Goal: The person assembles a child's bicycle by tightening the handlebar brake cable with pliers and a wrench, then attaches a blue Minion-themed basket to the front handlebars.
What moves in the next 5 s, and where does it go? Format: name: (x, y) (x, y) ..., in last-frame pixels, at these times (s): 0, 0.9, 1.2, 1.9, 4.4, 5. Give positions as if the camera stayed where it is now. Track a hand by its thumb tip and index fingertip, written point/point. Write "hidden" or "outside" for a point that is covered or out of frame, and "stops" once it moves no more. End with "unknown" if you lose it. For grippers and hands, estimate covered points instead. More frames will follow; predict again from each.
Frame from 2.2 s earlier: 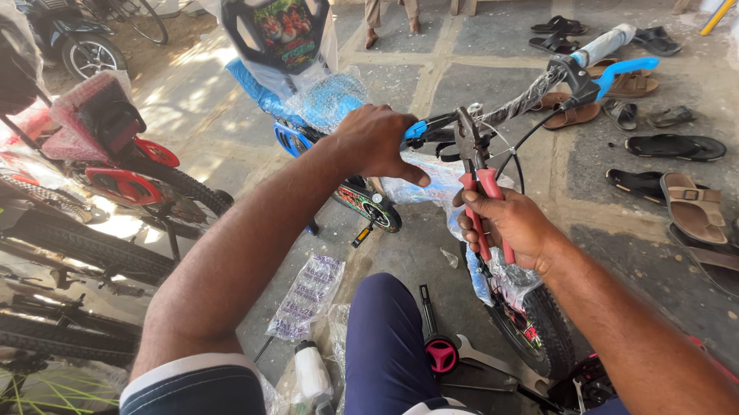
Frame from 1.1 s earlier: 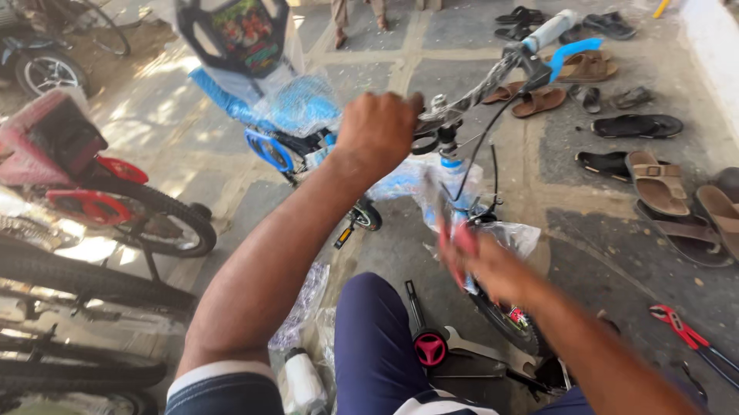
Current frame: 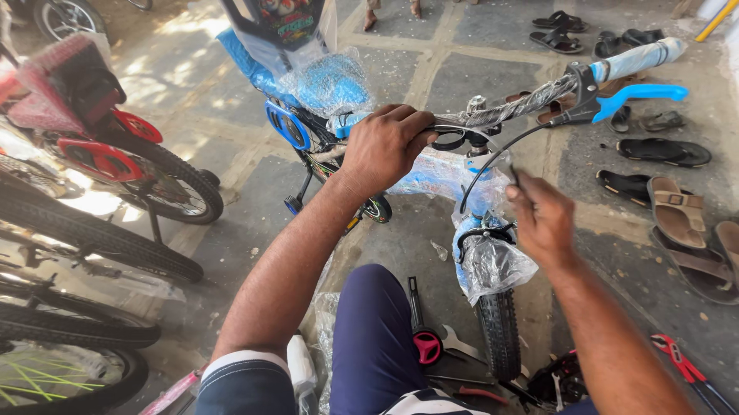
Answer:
black brake cable housing: (516, 182) (536, 138) (564, 146) (515, 180) outside (401, 303)
blue child's bicycle: (416, 173) (415, 172) (411, 171) (410, 171) (416, 214) (416, 214)
left hand: (435, 134)/(431, 122) (428, 131)/(431, 125) (430, 135)/(428, 119) (415, 123)/(410, 121) outside (493, 355)/(493, 350)
right hand: (509, 184)/(510, 168) (484, 139)/(479, 131) (455, 128)/(448, 120) (567, 278)/(557, 265) outside outside

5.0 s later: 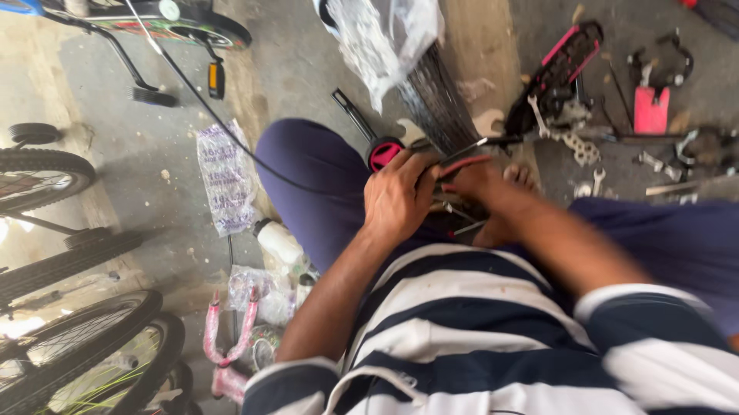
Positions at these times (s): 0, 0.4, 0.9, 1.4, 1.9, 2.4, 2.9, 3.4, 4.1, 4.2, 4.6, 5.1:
pink-handled pliers: (460, 167) (455, 181) (476, 177) (516, 202) (511, 178) (462, 170) (449, 174) (464, 164) (464, 166) (463, 169) (464, 168) (465, 174)
black brake cable housing: (294, 184) (272, 198) (261, 180) (278, 175) (277, 167) (280, 167) (282, 161) (280, 167) (274, 167) (273, 164) (269, 163) (277, 160)
left hand: (435, 169)/(434, 159) (402, 163)/(399, 155) (367, 140)/(362, 132) (389, 146)/(387, 137) (397, 145)/(394, 133) (399, 151)/(397, 143) (408, 156)/(406, 155) (408, 168)/(409, 161) (422, 183)/(420, 160) (423, 183)/(422, 158) (427, 188)/(420, 154) (430, 193)/(422, 164)
right hand: (459, 188)/(461, 184) (435, 198)/(442, 190) (496, 208)/(490, 188) (510, 236)/(489, 213) (523, 220)/(506, 232) (460, 214)/(463, 172) (442, 217)/(445, 175) (446, 204)/(453, 178) (438, 217)/(443, 175) (438, 215)/(448, 166) (440, 208)/(452, 163) (434, 216)/(443, 165)

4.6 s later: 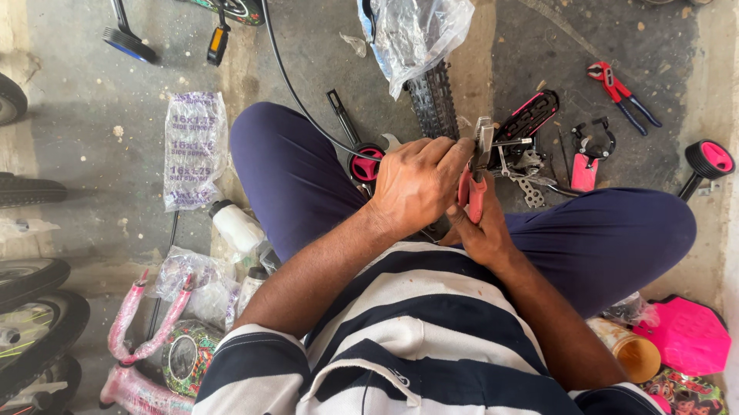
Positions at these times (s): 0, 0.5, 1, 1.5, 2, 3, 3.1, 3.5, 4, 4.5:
pink-handled pliers: (476, 173) (478, 177) (475, 176) (474, 178) (464, 178) (467, 176) (468, 176) (470, 174) (468, 167) (490, 200)
black brake cable housing: (314, 124) (324, 123) (323, 125) (316, 126) (314, 123) (318, 116) (314, 117) (315, 112) (311, 112) (381, 134)
left hand: (459, 176)/(465, 141) (463, 179)/(467, 149) (456, 173)/(463, 142) (455, 181)/(465, 139) (452, 155)/(450, 149) (448, 162)/(450, 154) (448, 165)/(452, 149) (450, 165)/(464, 134) (451, 163)/(453, 149) (482, 188)/(490, 167)
right hand: (448, 207)/(462, 170) (445, 212)/(456, 170) (445, 210)/(465, 172) (445, 221)/(460, 173) (445, 226)/(452, 180) (450, 230)/(453, 181) (450, 230)/(453, 184) (443, 223)/(458, 176) (449, 199)/(459, 187) (472, 223)/(476, 204)

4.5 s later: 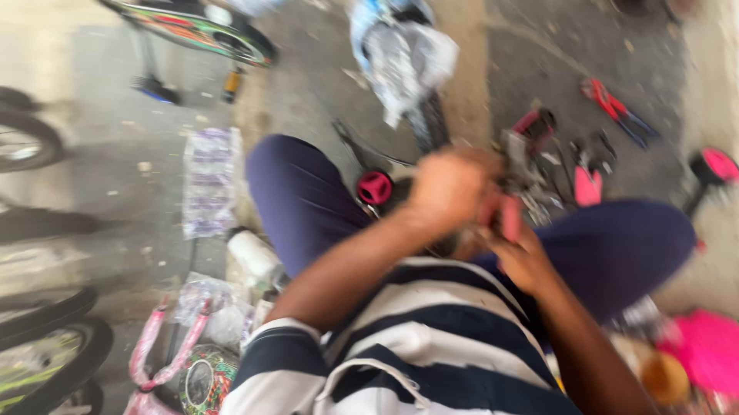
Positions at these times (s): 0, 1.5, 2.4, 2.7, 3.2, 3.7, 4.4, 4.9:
black brake cable housing: (387, 158) (511, 110) (547, 86) (585, 111) (620, 62) (692, 139) (575, 205) (467, 152)
left hand: (488, 197)/(493, 177) (653, 233)/(665, 222) (613, 241)/(643, 231) (534, 110)/(578, 60) outside (419, 19)/outside (552, 204)/(564, 188) (562, 165)/(569, 154)
right hand: (487, 233)/(490, 215) (547, 254)/(547, 256) (605, 146)/(609, 146) (635, 166)/(629, 161) (701, 169)/(701, 148) (710, 196)/(714, 169) (618, 235)/(621, 216) (591, 200)/(603, 186)

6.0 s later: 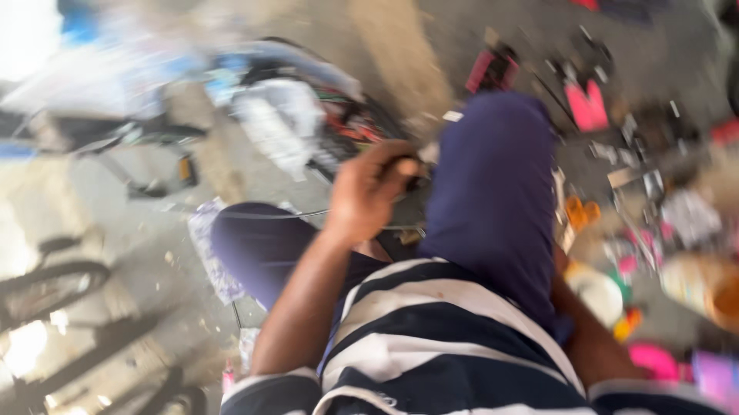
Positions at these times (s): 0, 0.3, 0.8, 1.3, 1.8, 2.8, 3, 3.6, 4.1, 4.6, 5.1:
pink-handled pliers: hidden hidden (526, 239) (460, 195) (456, 195) (459, 192) (446, 219) hidden hidden hidden hidden
black brake cable housing: (312, 213) (302, 225) (289, 226) (289, 222) (286, 213) (276, 198) (272, 188) (251, 217) (406, 183) (342, 218) outside
left hand: (410, 163)/(411, 149) (405, 174)/(409, 154) (397, 177)/(404, 164) (406, 184)/(405, 178) (412, 190)/(410, 188) (405, 207)/(403, 185) (400, 217)/(396, 190) (374, 211)/(369, 197) (478, 229)/(474, 229) outside/(433, 405) (234, 191)/(228, 151)
right hand: (529, 221)/(537, 214) (623, 184)/(636, 169) (498, 274)/(501, 237) (445, 232)/(440, 205) (433, 232)/(437, 209) (441, 238)/(450, 221) (446, 258)/(434, 241) (640, 207)/(667, 201) (535, 57)/(551, 57) (402, 186)/(393, 155) (619, 12)/outside

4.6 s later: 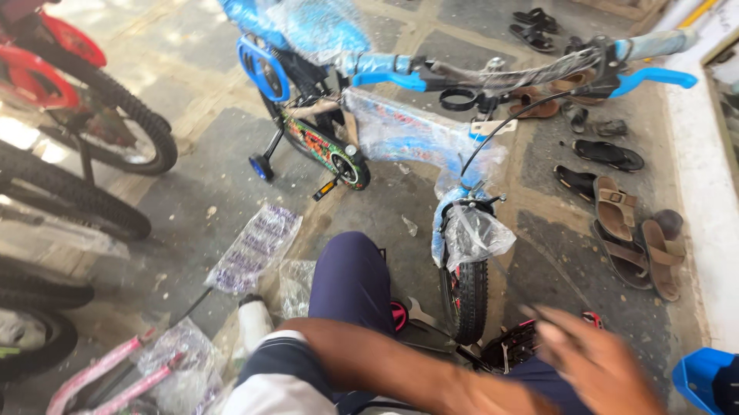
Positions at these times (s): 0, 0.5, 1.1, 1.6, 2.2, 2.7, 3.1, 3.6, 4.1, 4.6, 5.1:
black brake cable housing: (531, 314) (686, 337) (648, 266) (652, 161) (688, 201) (640, 155) (565, 120) (541, 167) (610, 162) (596, 170) (539, 179)
blue child's bicycle: (404, 134) (404, 134) (404, 134) (448, 148) (431, 148) (438, 144) (419, 146) (424, 138) (417, 133) (403, 137) (423, 149)
left hand: outside (502, 247)/(531, 233) (584, 230)/(629, 213) (479, 120)/(481, 97) (509, 111)/(532, 100) (451, 119)/(463, 94) (459, 105)/(460, 88) (448, 87)/(445, 80) (463, 277)/(435, 248) (462, 323)/(433, 274) (451, 273)/(442, 253)
right hand: (546, 333)/(538, 313) (693, 358)/(677, 339) (670, 289)/(658, 266) (648, 172)/(644, 147) (598, 152)/(604, 155) (549, 128)/(528, 113) (503, 105)/(505, 94) (615, 295)/(611, 289) (528, 172)/(525, 171) (499, 182)/(500, 181) (482, 219)/(493, 211)

